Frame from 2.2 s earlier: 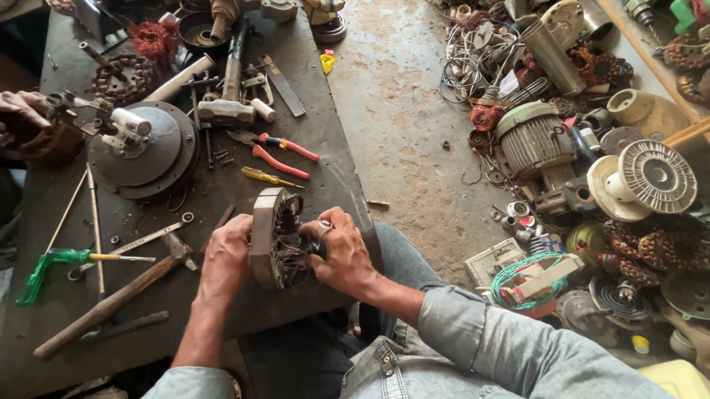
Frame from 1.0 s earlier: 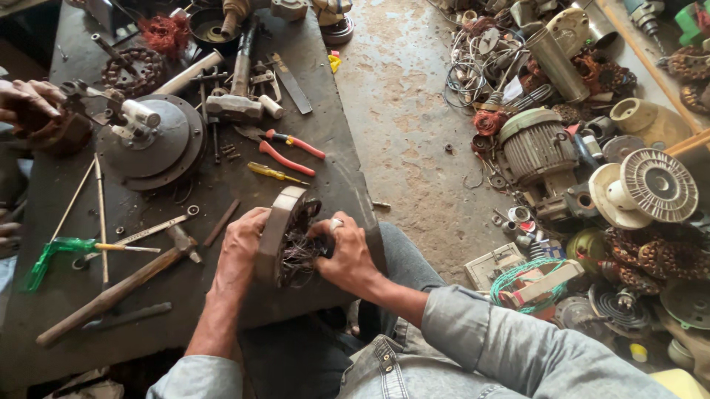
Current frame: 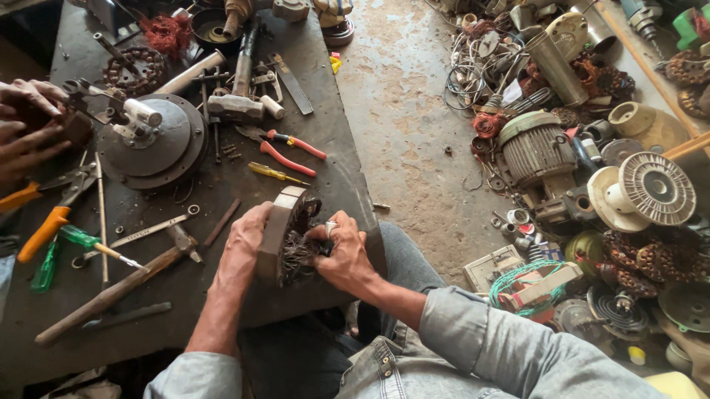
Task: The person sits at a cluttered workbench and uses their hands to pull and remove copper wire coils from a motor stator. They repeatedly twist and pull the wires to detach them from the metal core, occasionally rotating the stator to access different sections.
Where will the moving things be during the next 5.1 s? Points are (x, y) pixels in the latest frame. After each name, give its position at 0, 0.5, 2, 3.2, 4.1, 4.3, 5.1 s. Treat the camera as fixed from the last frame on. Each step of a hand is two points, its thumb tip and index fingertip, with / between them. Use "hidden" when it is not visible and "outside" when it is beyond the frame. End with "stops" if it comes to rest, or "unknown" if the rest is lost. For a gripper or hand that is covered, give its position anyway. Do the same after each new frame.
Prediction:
left hand: (265, 210)/(278, 209) (283, 229)/(285, 217) (280, 227)/(283, 219) (286, 226)/(286, 225) (277, 227)/(275, 216) (272, 227)/(280, 213) (276, 227)/(279, 222)
right hand: (308, 258)/(309, 237) (310, 263)/(316, 233) (313, 260)/(320, 233) (311, 267)/(297, 231) stops

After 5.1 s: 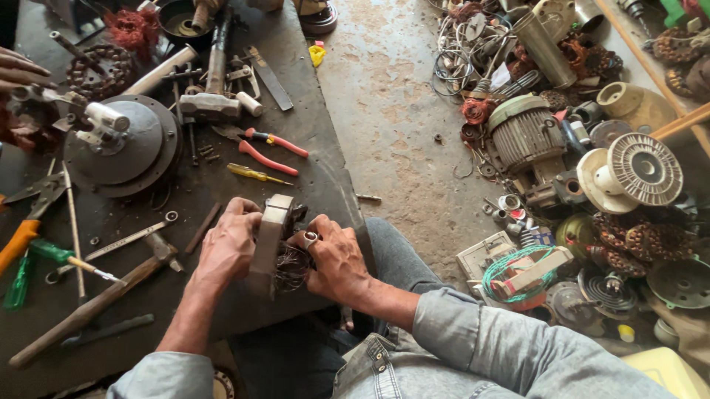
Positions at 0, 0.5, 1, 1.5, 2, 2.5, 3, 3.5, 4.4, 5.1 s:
left hand: (261, 226)/(264, 220) (248, 212)/(255, 220) (262, 230)/(266, 223) (260, 227)/(265, 220) (270, 230)/(264, 218) (266, 228)/(263, 214) (279, 239)/(266, 220) (250, 223)/(253, 214) (270, 229)/(261, 221) (271, 229)/(263, 221)
right hand: (301, 268)/(291, 242) (300, 268)/(279, 225) (299, 268)/(285, 234) (308, 269)/(295, 243) (305, 271)/(291, 240) (306, 224)/(301, 219) (294, 233)/(299, 225) (295, 228)/(297, 224) (301, 232)/(301, 229) (303, 236)/(303, 231)

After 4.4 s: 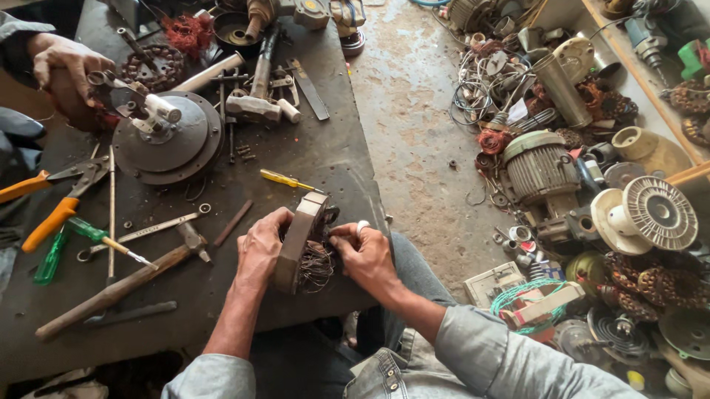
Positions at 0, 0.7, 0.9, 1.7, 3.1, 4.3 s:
right hand: (332, 238)/(332, 235) (334, 242)/(333, 237) (334, 247)/(330, 243) (329, 249)/(322, 245) (334, 293)/(314, 244) (340, 287)/(340, 226)

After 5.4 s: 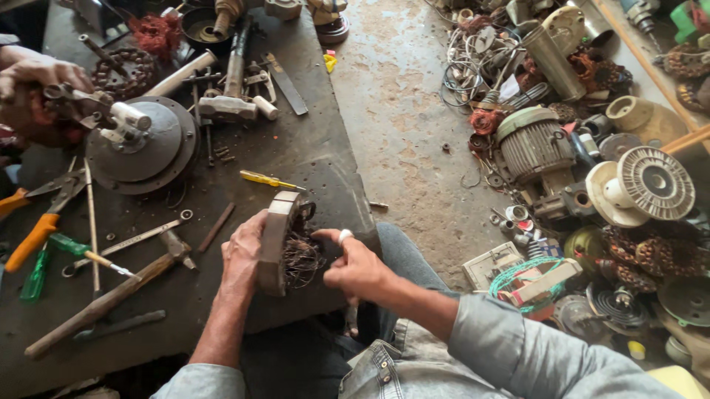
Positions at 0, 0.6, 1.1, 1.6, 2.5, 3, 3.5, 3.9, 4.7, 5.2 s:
left hand: (275, 223)/(278, 212) (274, 224)/(278, 210) (283, 232)/(283, 216) (287, 231)/(281, 211) (278, 225)/(276, 212) (280, 232)/(282, 218) (278, 230)/(279, 217) (281, 231)/(281, 217) (275, 228)/(279, 216) (276, 229)/(277, 217)
right hand: (330, 279)/(317, 235) (328, 293)/(324, 234) (317, 240)/(320, 246) (316, 257)/(318, 257) (311, 250)/(306, 242) (319, 260)/(305, 246) (334, 249)/(319, 233) (322, 232)/(321, 230) (322, 235)/(320, 232) (320, 235)/(313, 235)

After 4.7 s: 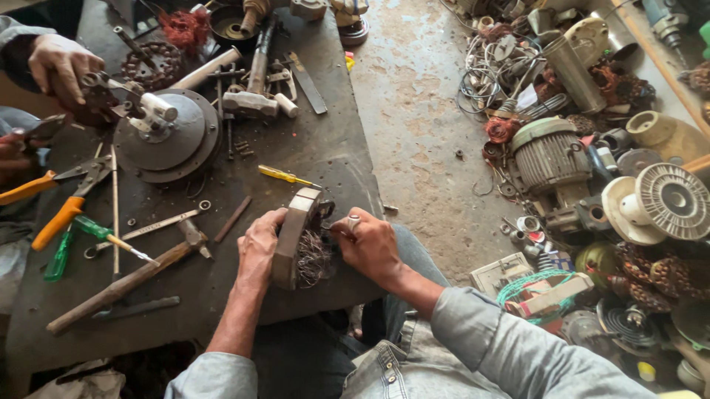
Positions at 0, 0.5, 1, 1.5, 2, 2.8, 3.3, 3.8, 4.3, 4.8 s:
left hand: (289, 224)/(293, 212) (289, 225)/(291, 214) (288, 225)/(289, 218) (278, 226)/(289, 218) (295, 239)/(303, 226) (304, 240)/(317, 227) (289, 223)/(308, 227) (297, 236)/(309, 228) (292, 222)/(303, 234) (289, 224)/(305, 216)
right hand: (334, 233)/(333, 229) (333, 232)/(326, 232) (331, 236)/(319, 234) (330, 241)/(323, 241) (328, 241)/(330, 237) (338, 235)/(332, 233) (330, 242)/(331, 229) (328, 244)/(328, 238) (338, 244)/(327, 233) (342, 257)/(331, 241)

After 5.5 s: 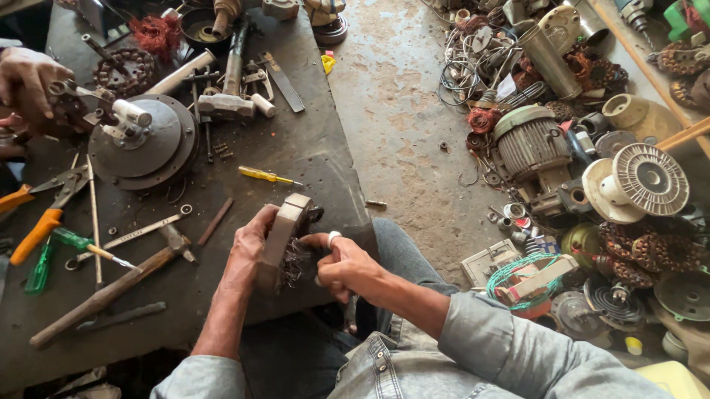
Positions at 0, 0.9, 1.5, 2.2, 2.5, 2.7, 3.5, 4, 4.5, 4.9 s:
left hand: (282, 229)/(289, 216) (274, 229)/(279, 218) (271, 227)/(275, 220) (269, 225)/(276, 209) (279, 233)/(278, 212) (280, 233)/(280, 212) (284, 233)/(288, 223) (295, 242)/(287, 230) (284, 239)/(284, 227) (279, 234)/(282, 226)
right hand: (323, 278)/(306, 245) (314, 298)/(300, 244) (326, 287)/(322, 230) (344, 294)/(315, 239) (314, 241)/(313, 242) (304, 241)/(312, 247) (317, 231)/(323, 242) (317, 253)/(324, 237) (325, 246)/(322, 233) (317, 236)/(312, 233)

